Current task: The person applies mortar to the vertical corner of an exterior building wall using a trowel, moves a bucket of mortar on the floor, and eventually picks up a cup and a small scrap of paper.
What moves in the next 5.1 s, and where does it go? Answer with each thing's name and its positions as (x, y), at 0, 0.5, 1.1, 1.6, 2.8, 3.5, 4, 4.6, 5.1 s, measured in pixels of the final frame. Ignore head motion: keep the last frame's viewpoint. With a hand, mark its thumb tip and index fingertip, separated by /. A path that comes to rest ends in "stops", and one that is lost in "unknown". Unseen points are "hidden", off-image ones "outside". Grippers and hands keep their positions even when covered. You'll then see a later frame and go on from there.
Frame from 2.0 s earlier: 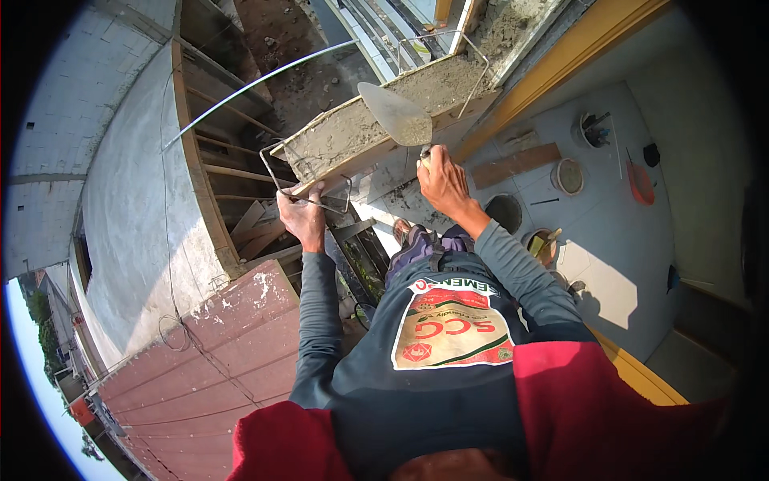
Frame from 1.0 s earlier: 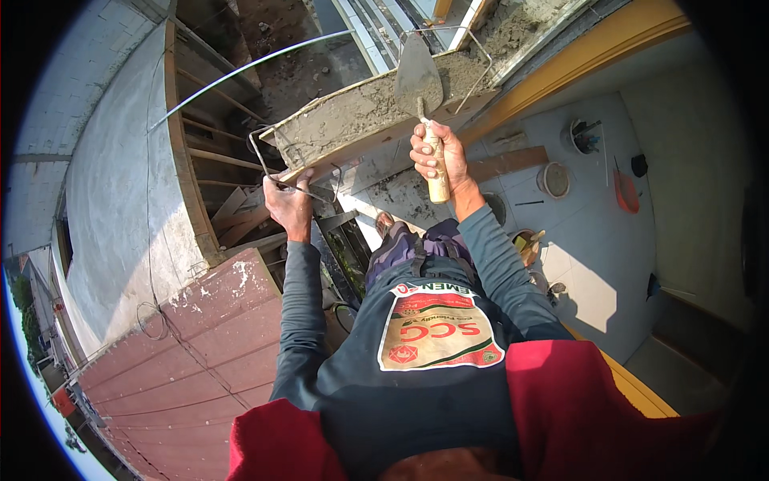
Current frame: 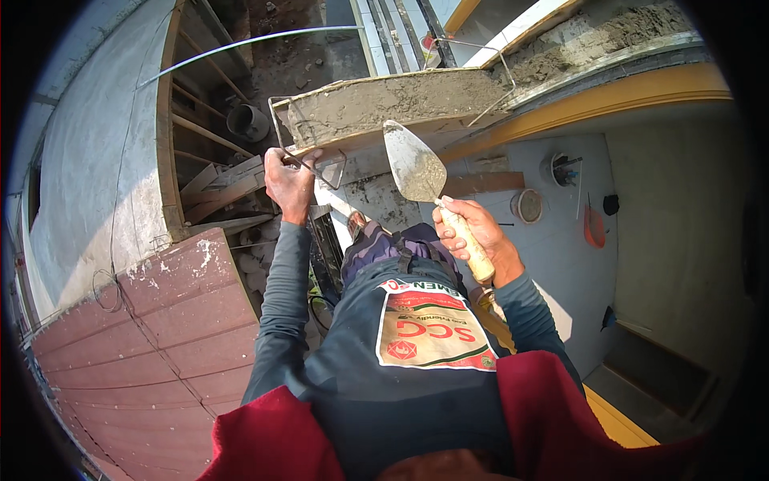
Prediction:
pointed trowel with wooden handle: (430, 192) (395, 151) (376, 167) (482, 152) (425, 139) (505, 182) (523, 193) (523, 204) (513, 172)
left hand: (316, 150)/(291, 156) (322, 151)/(296, 152) (319, 153)/(298, 140) (312, 157)/(296, 151) (281, 160)/(266, 167) (257, 167)/(250, 147) (454, 162)/(462, 135) (459, 127)/(464, 96) (456, 123)/(463, 95)
right hand: (449, 198)/(441, 218) (393, 182)/(405, 184) (403, 152)/(399, 179) (497, 182)/(484, 191) (434, 160)/(433, 156) (513, 198)/(493, 199) (522, 210)/(504, 210) (514, 230)/(505, 230) (500, 202)/(499, 199)

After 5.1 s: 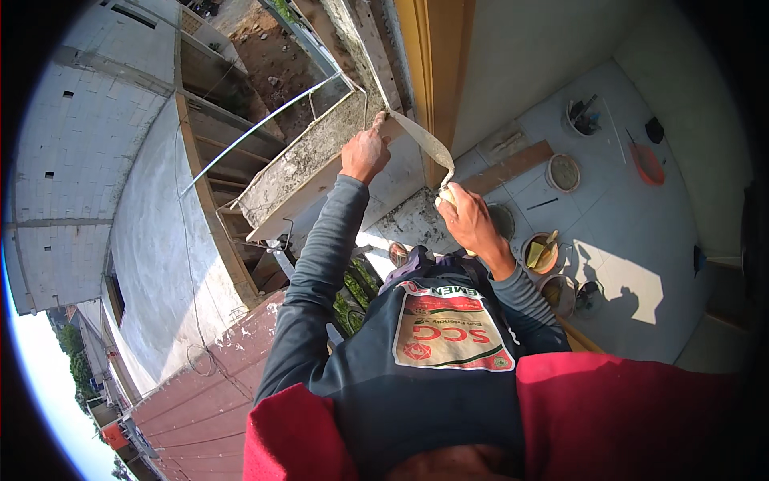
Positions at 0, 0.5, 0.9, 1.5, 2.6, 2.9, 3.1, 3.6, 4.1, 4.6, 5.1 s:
pointed trowel with wooden handle: (445, 162) (424, 158) (415, 162) (522, 257) (545, 263) (543, 262) (541, 260) (536, 254) (536, 254) (540, 257) (552, 253)
left hand: (386, 142)/(379, 113) (388, 156)/(376, 127) (383, 166)/(374, 139) (390, 240)/(392, 214) (442, 264)/(437, 245) (443, 263)/(442, 245) (442, 265)/(441, 246) (443, 265)/(443, 247) (508, 272)/(503, 262) (527, 274)/(519, 275) (536, 269)/(527, 269)
right hand: (441, 200)/(447, 196) (455, 201)/(457, 180) (451, 207)/(453, 186) (491, 277)/(498, 281) (518, 281)/(519, 283) (527, 275)/(526, 278) (529, 270)/(526, 275) (520, 273)/(521, 273) (533, 257)/(536, 255) (542, 261)/(543, 262) (542, 263)/(542, 265)

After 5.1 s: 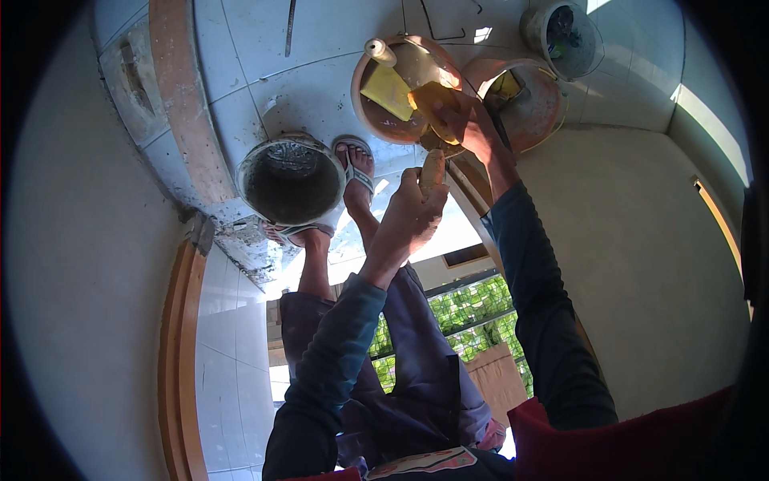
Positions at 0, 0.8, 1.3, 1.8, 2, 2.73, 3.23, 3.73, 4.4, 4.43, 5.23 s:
pointed trowel with wooden handle: (434, 149) (406, 107) (404, 107) (401, 105) (406, 101) (402, 111) (412, 113) (402, 133) (389, 126) (403, 127) (398, 131)
orange-yellow cleaning sponge: (434, 106) (418, 100) (413, 101) (402, 120) (408, 111) (407, 128) (414, 115) (415, 101) (399, 115) (412, 112) (430, 112)
left hand: (438, 186)/(421, 179) (390, 141)/(383, 106) (381, 138)/(379, 102) (381, 143)/(373, 109) (388, 146)/(376, 114) (396, 158)/(380, 132) (402, 163)/(387, 140) (345, 171)/(374, 171) (343, 171)/(377, 163) (345, 174)/(379, 165) (386, 191)/(369, 160)
right hand: (433, 105)/(438, 97) (411, 93)/(415, 80) (406, 93)/(394, 82) (392, 103)/(388, 93) (404, 99)/(403, 92) (397, 106)/(397, 112) (408, 102)/(410, 102) (418, 78)/(415, 84) (400, 108)/(402, 106) (407, 106)/(409, 103) (430, 121)/(432, 112)

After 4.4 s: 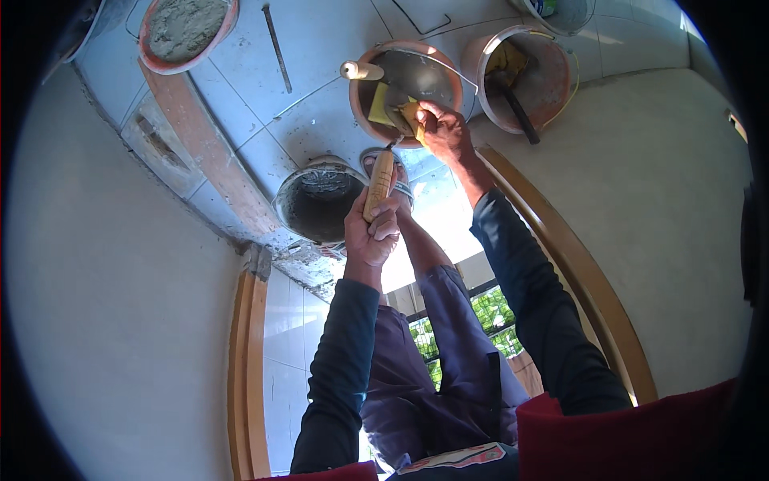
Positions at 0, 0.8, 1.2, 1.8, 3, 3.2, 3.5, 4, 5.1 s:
pointed trowel with wooden handle: (396, 138) (398, 141) (400, 122) (408, 133) (444, 144) (436, 144) (440, 140) (450, 163) (484, 174)
orange-yellow cleaning sponge: (412, 117) (433, 110) hidden hidden (422, 109) stops
black cement-stained bucket: (321, 204) (321, 204) (321, 204) (321, 204) (308, 160) (257, 118) (237, 113) (249, 116) (249, 116)
pink bucket of mortar: (187, 29) (187, 29) (187, 29) (187, 29) (187, 29) (187, 29) (187, 29) (185, 23) (192, 303)
left hand: (364, 192)/(393, 177) (405, 199)/(384, 174) (401, 167)/(381, 140) (421, 204)/(393, 177) (291, 202)/(281, 197) (256, 165)/(248, 161) (230, 153)/(209, 166) outside (273, 332)/(274, 326)
right hand: (409, 111)/(411, 107) (436, 119)/(437, 108) (421, 104)/(419, 98) (404, 144)/(403, 143) (439, 171)/(448, 178) (432, 172)/(441, 179) (437, 169)/(442, 173) (439, 197)/(443, 198) (479, 195)/(479, 199)

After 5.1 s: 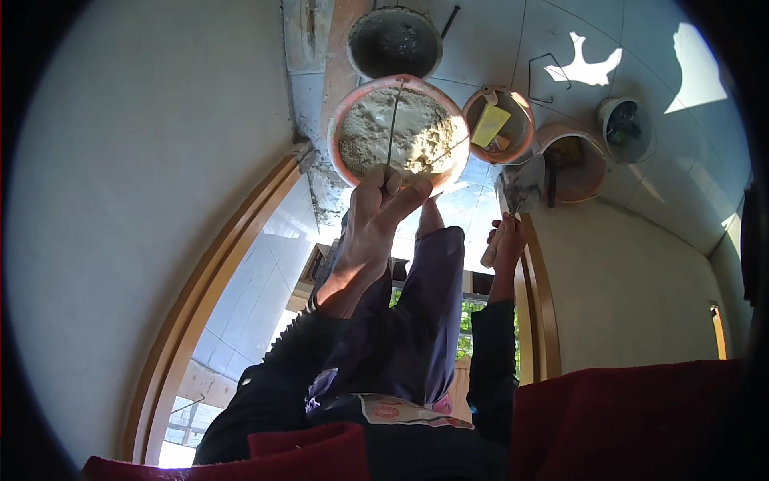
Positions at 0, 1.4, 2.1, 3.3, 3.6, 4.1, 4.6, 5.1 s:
pointed trowel with wooden handle: (514, 204) (403, 155) (396, 133) (400, 134) (407, 152) (395, 142) (405, 153) (401, 147)
pink bucket of mortar: (399, 136) (382, 154) stops
left hand: (422, 184)/(402, 186) (360, 176)/(364, 174) (391, 307)/(370, 292) (383, 300)/(369, 290) stops
right hand: (504, 214)/(501, 218) (410, 185)/(414, 182) (398, 156)/(400, 155) (405, 157)/(408, 154) (407, 173)/(412, 169) (397, 163)/(399, 160) (404, 178)/(406, 176) (404, 163)/(406, 162)

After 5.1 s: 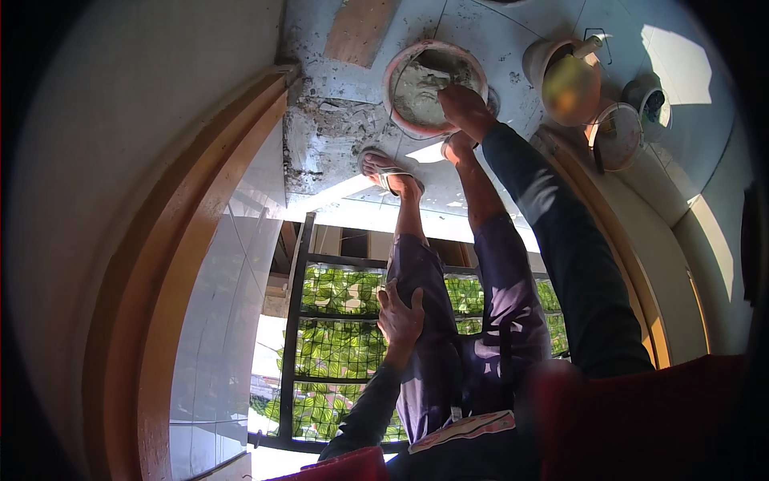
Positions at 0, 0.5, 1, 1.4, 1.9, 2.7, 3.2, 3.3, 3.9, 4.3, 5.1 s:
pointed trowel with wooden handle: (442, 84) (462, 105) (445, 103) (443, 108) (454, 124) (459, 117) stops
left hand: (419, 290)/(393, 279) (417, 290)/(391, 279) (416, 290)/(389, 280) (416, 289)/(389, 277) (410, 288)/(384, 278) (389, 257)/(360, 244) (393, 278)/(384, 264) (402, 309)/(396, 286) (476, 463)/(498, 440) (495, 459)/(521, 447) (509, 414)/(536, 398)
right hand: (446, 104)/(448, 104) (458, 126)/(460, 121) (444, 102)/(444, 118) (444, 111)/(443, 126) (443, 131)/(443, 134) (511, 227)/(512, 223) (493, 295)/(481, 280) (483, 296)/(478, 282) (525, 340)/(525, 327) (550, 327)/(551, 317) (559, 296)/(559, 281)

